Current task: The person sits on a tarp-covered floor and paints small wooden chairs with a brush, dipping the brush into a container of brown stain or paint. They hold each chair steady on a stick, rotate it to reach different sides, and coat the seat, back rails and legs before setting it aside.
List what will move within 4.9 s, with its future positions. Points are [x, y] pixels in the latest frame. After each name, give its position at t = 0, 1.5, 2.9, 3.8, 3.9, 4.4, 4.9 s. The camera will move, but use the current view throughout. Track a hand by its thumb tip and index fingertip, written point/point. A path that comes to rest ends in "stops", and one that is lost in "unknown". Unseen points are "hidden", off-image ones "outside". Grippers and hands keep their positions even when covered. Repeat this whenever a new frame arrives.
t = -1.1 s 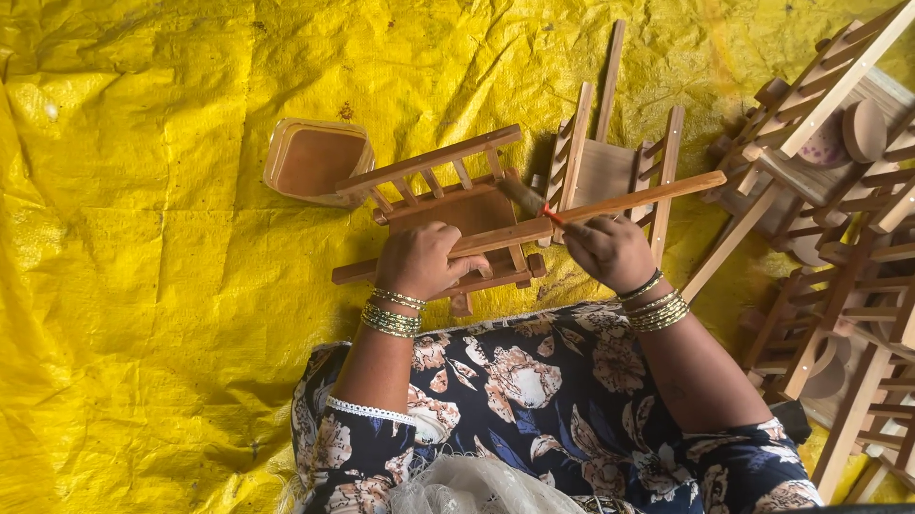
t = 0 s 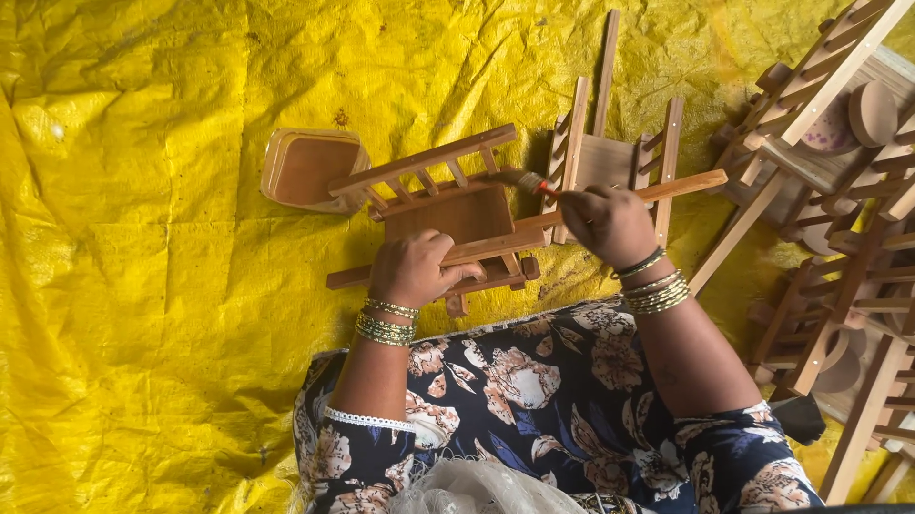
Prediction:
stained small wooden chair with long stick: [448, 217] [447, 220] [454, 222] [453, 221] [450, 219] [454, 218] [444, 193]
red-handled paintbrush: [545, 188] [515, 200] [518, 203] [538, 194] [541, 204] [562, 192] [594, 245]
left hand: [482, 275]/[437, 261] [483, 277]/[437, 264] [482, 280]/[438, 263] [480, 279]/[435, 263] [478, 278]/[433, 262] [476, 281]/[433, 263] [445, 249]/[410, 235]
right hand: [562, 207]/[561, 201] [542, 224]/[529, 211] [549, 234]/[544, 220] [559, 222]/[559, 215] [564, 223]/[562, 215] [582, 214]/[579, 205] [641, 274]/[633, 268]

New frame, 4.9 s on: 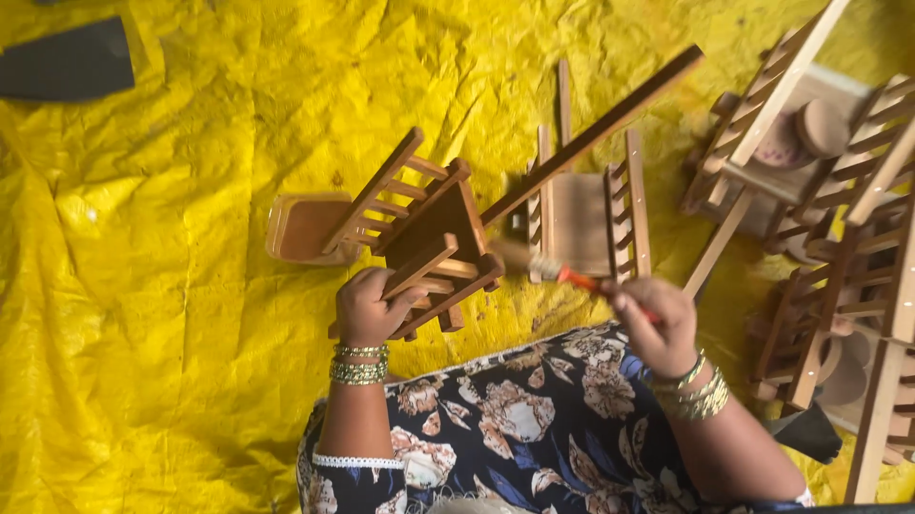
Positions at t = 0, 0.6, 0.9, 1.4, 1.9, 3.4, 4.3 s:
stained small wooden chair with long stick: [426, 240] [443, 233] [398, 219] [265, 221] [247, 233] [243, 240] [249, 246]
red-handled paintbrush: [568, 276] [531, 215] [618, 243] [499, 320] [442, 347] [408, 268] [379, 247]
left hand: [431, 291]/[399, 282] [424, 294]/[396, 285] [346, 277]/[359, 282] [204, 331]/[251, 284] [199, 332]/[230, 254] [246, 301]/[265, 279] [268, 302]/[281, 292]
right hand: [615, 300]/[606, 294] [565, 256]/[562, 237] [670, 293]/[654, 272] [547, 358]/[537, 327] [486, 371]/[471, 353] [447, 299]/[433, 279] [414, 291]/[406, 264]

